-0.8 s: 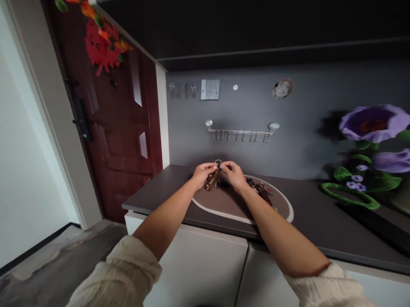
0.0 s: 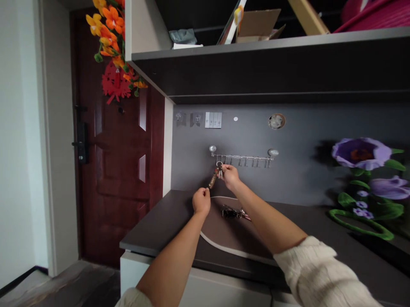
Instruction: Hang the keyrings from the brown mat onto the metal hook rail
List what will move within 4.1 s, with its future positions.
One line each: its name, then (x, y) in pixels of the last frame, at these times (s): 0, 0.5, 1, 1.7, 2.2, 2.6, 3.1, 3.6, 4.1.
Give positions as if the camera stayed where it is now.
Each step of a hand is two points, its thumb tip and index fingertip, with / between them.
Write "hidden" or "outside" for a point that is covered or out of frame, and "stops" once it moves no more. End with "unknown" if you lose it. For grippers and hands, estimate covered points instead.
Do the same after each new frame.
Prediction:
keyring with silver keys: hidden hidden hidden hidden (223, 212) (222, 211) (220, 208) (221, 204) (222, 203)
left hand: (208, 188)/(209, 194) (207, 188)/(209, 193) (208, 188)/(209, 193) (218, 203)/(218, 202) (223, 212)/(221, 212) (220, 212)/(220, 216) (216, 203)/(218, 206) (217, 197)/(220, 201) (218, 195)/(221, 198)
right hand: (221, 166)/(221, 167) (218, 167)/(216, 165) (219, 170)/(218, 170) (226, 186)/(225, 185) (230, 203)/(226, 200) (229, 204)/(226, 201) (229, 204)/(225, 202) (226, 203)/(223, 202) (226, 202)/(224, 202)

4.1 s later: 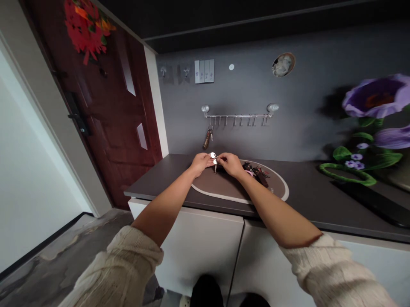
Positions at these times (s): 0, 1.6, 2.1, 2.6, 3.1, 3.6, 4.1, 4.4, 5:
keyring with silver keys: (214, 161) (216, 132) (216, 132) stops
left hand: (211, 154)/(213, 157) (211, 158)/(213, 162) (211, 158)/(213, 162) (211, 158)/(212, 163) (211, 158)/(212, 162) (216, 164)/(216, 164) (219, 171)/(220, 170) (217, 167)/(218, 171) (212, 159)/(214, 164)
right hand: (218, 159)/(216, 160) (219, 125)/(218, 126) (220, 124)/(219, 124) unknown

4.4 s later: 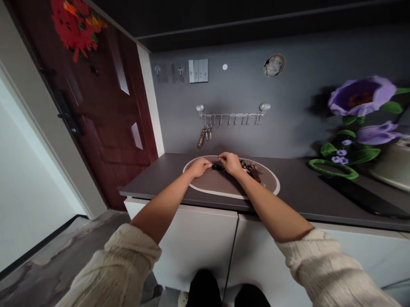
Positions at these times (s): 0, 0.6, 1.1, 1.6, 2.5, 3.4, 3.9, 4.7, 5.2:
black-headed key on ring: (215, 166) (210, 161) (211, 161) (212, 161) (215, 149) (216, 127) (216, 130) stops
left hand: (212, 165)/(214, 169) (208, 157)/(209, 162) (208, 155)/(209, 157) (208, 155)/(209, 157) (210, 156)/(213, 160) (210, 156)/(211, 161) (209, 157)/(211, 161) (210, 161)/(212, 162) (218, 171)/(217, 168)
right hand: (220, 159)/(217, 158) (218, 159)/(215, 158) (213, 160)/(212, 159) (216, 158)/(214, 159) (218, 145)/(217, 147) (218, 121)/(216, 122) (219, 126)/(216, 126) (223, 133)/(220, 132) (227, 151)/(224, 152)

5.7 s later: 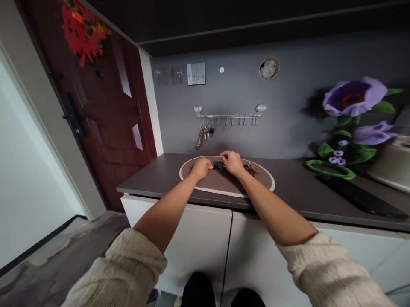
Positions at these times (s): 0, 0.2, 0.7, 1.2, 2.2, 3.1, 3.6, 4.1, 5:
black-headed key on ring: (215, 166) (215, 165) (213, 160) (213, 158) (215, 156) (219, 149) (219, 137) (219, 127) (218, 130)
left hand: (212, 167)/(213, 168) (212, 165)/(213, 167) (209, 159)/(211, 163) (211, 155)/(210, 156) (212, 155)/(212, 158) (211, 158)/(212, 160) stops
right hand: (222, 156)/(218, 157) (222, 156)/(218, 156) (220, 156)/(217, 156) (216, 156)/(215, 155) (220, 153)/(218, 154) (221, 147)/(220, 149) unknown

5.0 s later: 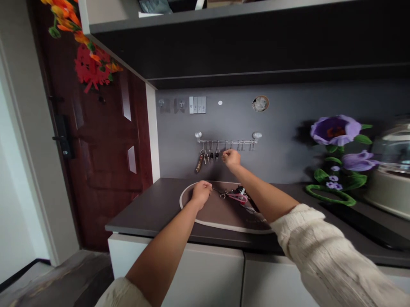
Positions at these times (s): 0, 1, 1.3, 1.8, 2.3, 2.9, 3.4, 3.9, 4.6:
keyring with pink loop strap: (234, 197) (234, 197) (231, 198) (225, 198) (225, 195) (219, 196) (223, 193) (222, 188) (224, 167)
left hand: (211, 185)/(212, 187) (224, 198)/(221, 198) (221, 194)/(219, 195) (216, 186)/(215, 186) (215, 181)/(212, 182) (214, 179)/(212, 181) (213, 181)/(213, 180) (217, 183)/(216, 182) (218, 183)/(216, 186)
right hand: (224, 155)/(221, 154) (227, 183)/(225, 182) (228, 184)/(225, 183) (227, 184)/(224, 183) (223, 183)/(221, 183) (222, 182)/(223, 183) (225, 176)/(224, 178) (227, 173)/(226, 175) (228, 153)/(228, 156)

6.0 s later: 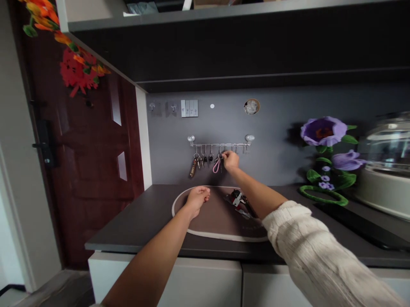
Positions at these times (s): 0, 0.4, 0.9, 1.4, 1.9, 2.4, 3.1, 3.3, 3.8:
keyring with long silver key: (237, 200) (237, 200) (237, 200) (237, 200) (237, 200) (237, 200) (229, 189) stops
left hand: (212, 189)/(209, 192) (213, 191)/(210, 193) (215, 195)/(214, 195) (222, 192)/(222, 191) (227, 197)/(228, 198) (223, 193)/(224, 194) (224, 183)/(223, 183) (226, 184)/(225, 183) (227, 184)/(226, 183)
right hand: (223, 155)/(222, 155) (225, 157)/(222, 156) (226, 162)/(224, 163) (233, 176)/(233, 176) (232, 186)/(230, 186) (232, 187)/(229, 187) (230, 186)/(228, 186) stops

